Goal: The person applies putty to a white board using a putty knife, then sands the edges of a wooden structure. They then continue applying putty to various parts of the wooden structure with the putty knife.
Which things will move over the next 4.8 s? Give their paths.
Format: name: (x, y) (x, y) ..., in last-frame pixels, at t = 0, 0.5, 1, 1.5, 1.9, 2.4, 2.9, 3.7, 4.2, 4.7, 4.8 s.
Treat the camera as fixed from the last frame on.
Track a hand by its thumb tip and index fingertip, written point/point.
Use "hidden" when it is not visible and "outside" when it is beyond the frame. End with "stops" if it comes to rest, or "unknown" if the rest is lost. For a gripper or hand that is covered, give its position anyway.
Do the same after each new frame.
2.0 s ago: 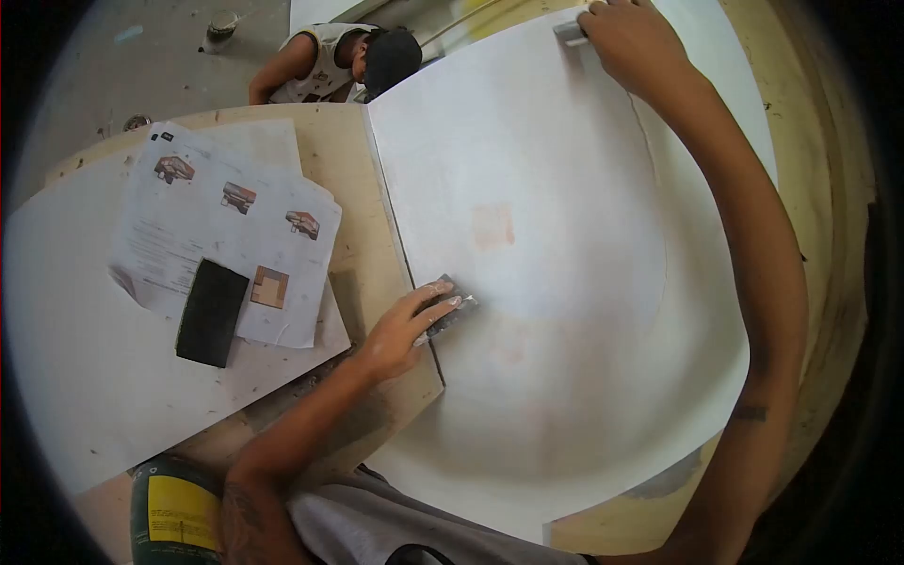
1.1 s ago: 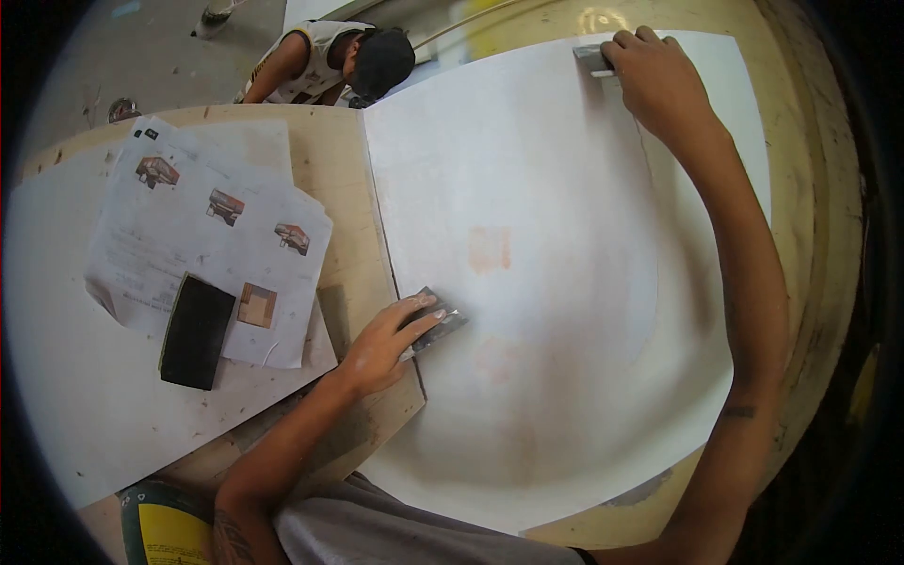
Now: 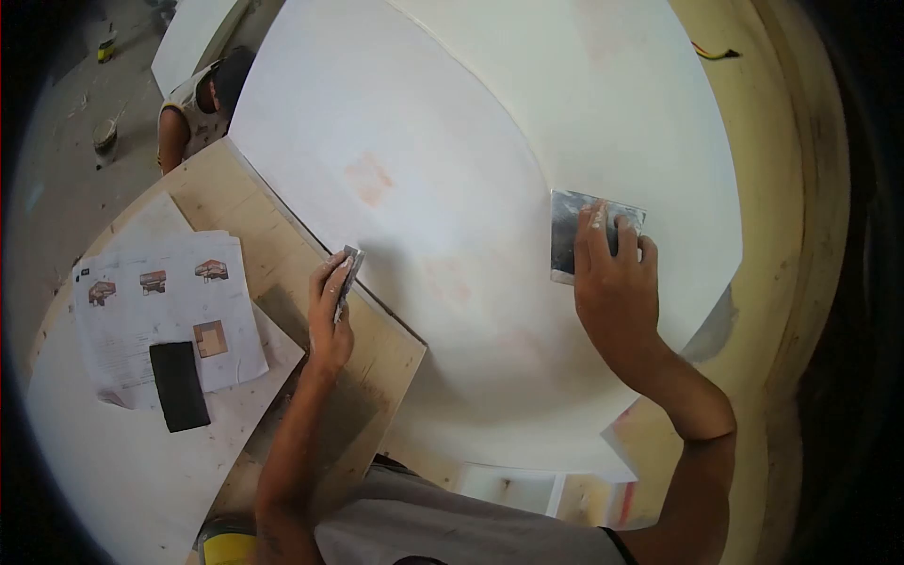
shiny mottled metal putty scraper: (346, 277) (367, 279) (467, 374) (429, 316) (344, 252) (315, 258) (311, 259) stops
dark steel putty scraper: (586, 237) (569, 308) (502, 324) (509, 333) outside outside outside outside (377, 20) (532, 166) (544, 194)
left hand: (337, 303)/(352, 263) (359, 301)/(354, 265) (418, 350)/(455, 331) (402, 354)/(471, 314) (340, 288)/(357, 235) (314, 292)/(313, 244) (308, 291)/(306, 244) (310, 294)/(308, 246) (310, 293)/(309, 245) (319, 296)/(312, 244) (319, 294)/(312, 244)
right hand: (597, 255)/(595, 210) (586, 331)/(583, 293) (505, 341)/(481, 324) (541, 318)/(498, 309) outside outside outside outside (407, 2)/outside (556, 179)/(534, 136) (562, 210)/(550, 167)

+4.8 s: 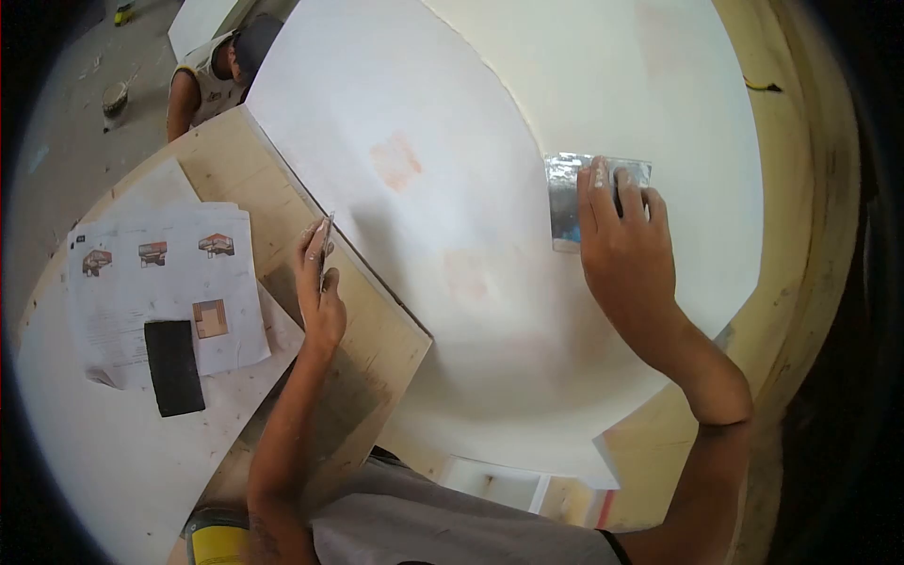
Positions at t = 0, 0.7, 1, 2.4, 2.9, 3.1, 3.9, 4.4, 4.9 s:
shiny mottled metal putty scraper: (325, 246) (407, 278) (523, 345) outside outside outside (481, 25) (597, 224) (579, 309)
dark steel putty scraper: (588, 201) (580, 326) (549, 332) (426, 370) (432, 361) (430, 361) (430, 369) (454, 386) (476, 400)
left hand: (332, 279)/(329, 226) (371, 269)/(385, 256) (500, 326)/(516, 332) outside outside outside (476, 48)/(487, 4) (573, 246)/(610, 200) (552, 331)/(595, 295)
right hand: (603, 219)/(597, 174) (591, 350)/(583, 315) (510, 350)/(531, 323) (431, 388)/(425, 367) (438, 377)/(431, 356) (438, 379)/(431, 359) (436, 385)/(431, 367) (459, 403)/(454, 384) (475, 417)/(473, 400)

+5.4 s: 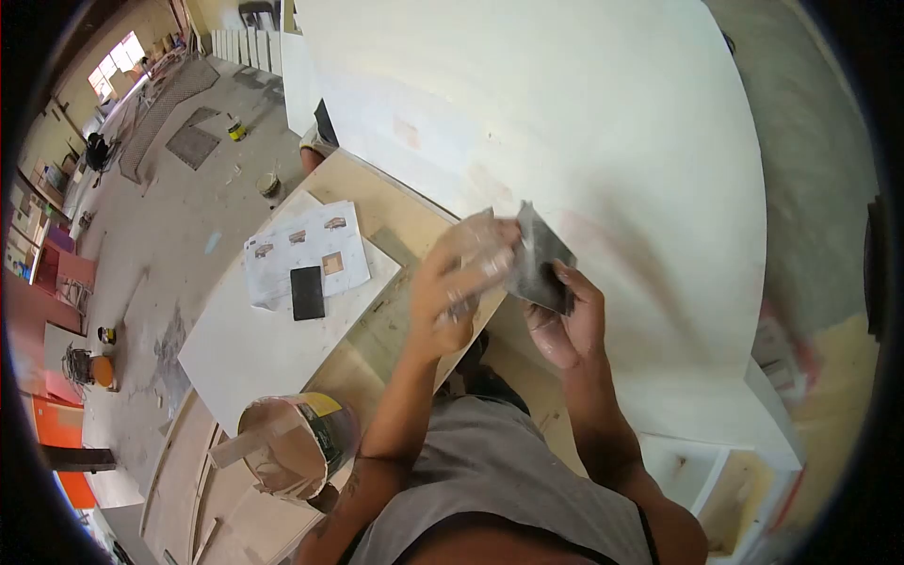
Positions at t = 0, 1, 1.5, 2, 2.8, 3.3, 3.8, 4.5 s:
shiny mottled metal putty scraper: (477, 261) (409, 270) (402, 270) (399, 269) (396, 272) (387, 272) (404, 280) (381, 273)
dark steel putty scraper: (540, 263) (298, 91) (335, 80) (304, 78) (349, 78) (475, 129) (421, 262) (304, 87)
left hand: (491, 296)/(509, 250) (410, 297)/(406, 259) (402, 303)/(396, 261) (400, 303)/(394, 261) (397, 301)/(391, 262) (387, 292)/(386, 259) (377, 273)/(402, 263) (365, 270)/(384, 265)
right hand: (569, 266)/(549, 251) (301, 75)/(308, 73) (336, 67)/(340, 65) (303, 66)/(308, 60) (353, 65)/(355, 63) (489, 136)/(468, 117) (431, 281)/(401, 261) (305, 79)/(310, 75)

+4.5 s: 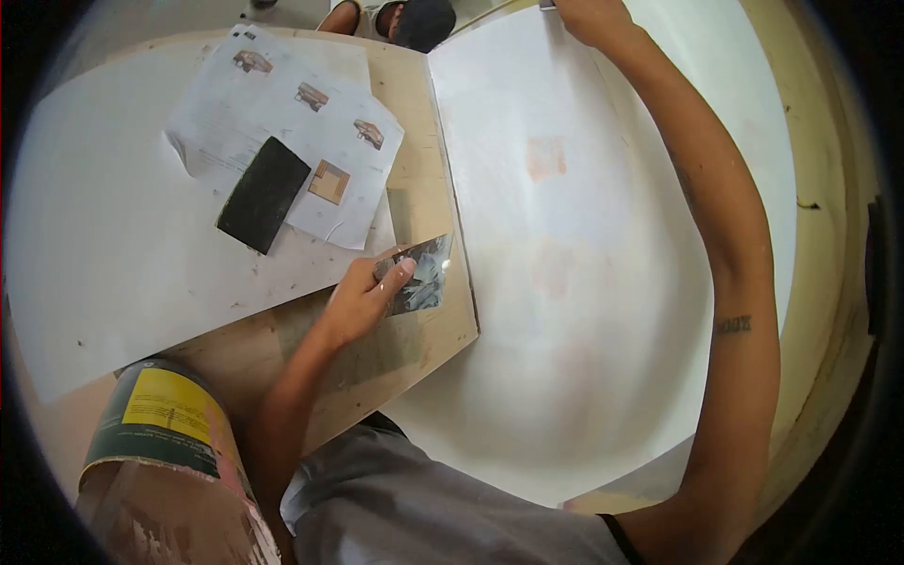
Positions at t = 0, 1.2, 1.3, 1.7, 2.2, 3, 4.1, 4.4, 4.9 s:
shiny mottled metal putty scraper: (418, 277) (418, 279) (421, 279) (477, 341) (468, 404) (348, 433) (370, 433) (379, 452) (524, 524)
dark steel putty scraper: (548, 6) (626, 289) (626, 304) (603, 408) (599, 116) (633, 303) outside (671, 99) (536, 520)
left hand: (410, 262)/(416, 263) (408, 265)/(409, 279) (413, 263)/(415, 279) (462, 311)/(476, 311) (446, 392)/(457, 383) (324, 423)/(328, 412) (344, 434)/(334, 410) (354, 456)/(346, 426) (527, 532)/(525, 502)
right hand: (567, 8)/(568, 11) (624, 303)/(628, 277) (625, 318)/(629, 294) (599, 424)/(601, 406) (617, 139)/(605, 106) (612, 312)/(629, 292) (628, 5)/(628, 5) (632, 107)/(632, 107) (510, 516)/(559, 513)

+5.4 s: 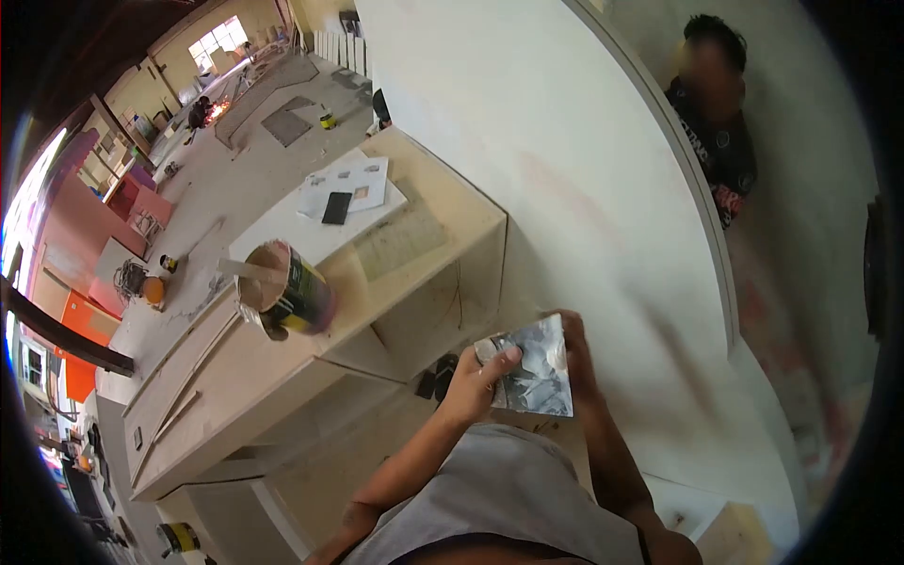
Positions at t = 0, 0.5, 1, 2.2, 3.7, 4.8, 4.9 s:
shiny mottled metal putty scraper: (530, 367) (584, 418) (526, 423) (512, 379) (609, 406) (628, 428) (612, 419)
dark steel putty scraper: (514, 290) (644, 355) (624, 392) (595, 434) (697, 429) (659, 328) (686, 363)
left hand: (512, 349)/(521, 347) (564, 406)/(566, 392) (530, 416)/(556, 416) (480, 375)/(501, 360) (588, 412)/(597, 389) (619, 430)/(608, 408) (600, 426)/(596, 403)
right hand: (530, 353)/(534, 328) (654, 362)/(639, 359) (647, 395)/(628, 383) (612, 439)/(595, 420) (674, 427)/(685, 419) (668, 341)/(650, 337) (673, 386)/(668, 356)

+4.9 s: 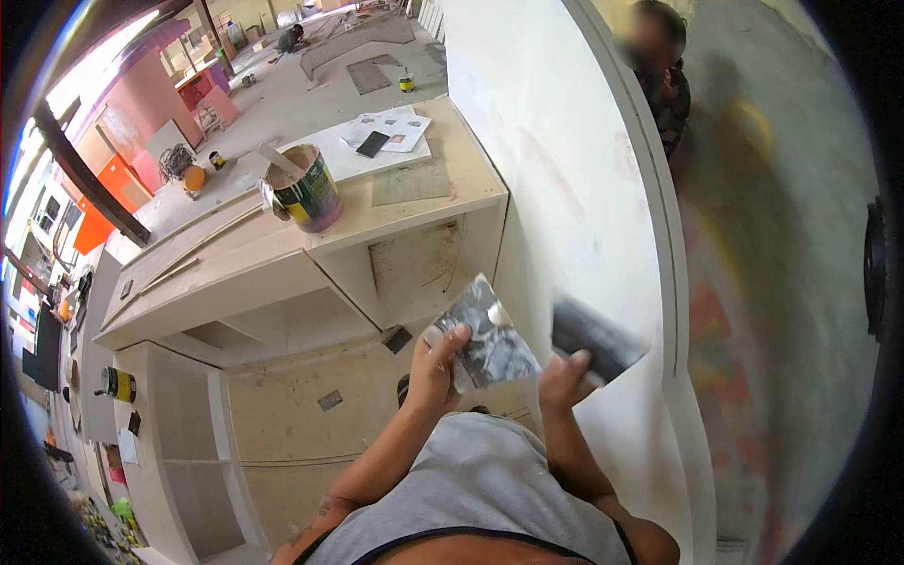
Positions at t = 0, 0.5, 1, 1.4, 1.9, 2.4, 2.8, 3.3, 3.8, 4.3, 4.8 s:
shiny mottled metal putty scraper: (483, 336) (464, 303) (443, 319) (390, 275) (281, 190) (261, 182) (173, 212) (246, 230) (246, 246) (235, 210) (251, 159)
dark steel putty scraper: (593, 339) (535, 340) (507, 312) (460, 229) (318, 165) (267, 149) (317, 156) (285, 119) (282, 129) (280, 139) (269, 100)
left hand: (464, 328)/(476, 318) (437, 313)/(443, 291) (456, 333)/(463, 291) (366, 270)/(386, 266) (266, 191)/(282, 187) (253, 189)/(259, 186) (158, 217)/(165, 212) (230, 235)/(238, 228) (230, 250)/(238, 245) (220, 213)/(230, 209) (244, 152)/(254, 160)
right hand: (569, 353)/(578, 327) (552, 348)/(555, 326) (517, 310)/(508, 300) (465, 239)/(466, 216) (325, 176)/(305, 154) (273, 155)/(270, 145) (313, 148)/(319, 153) (285, 114)/(288, 120) (306, 193)/(308, 195) (283, 134)/(288, 136) (276, 101)/(267, 94)

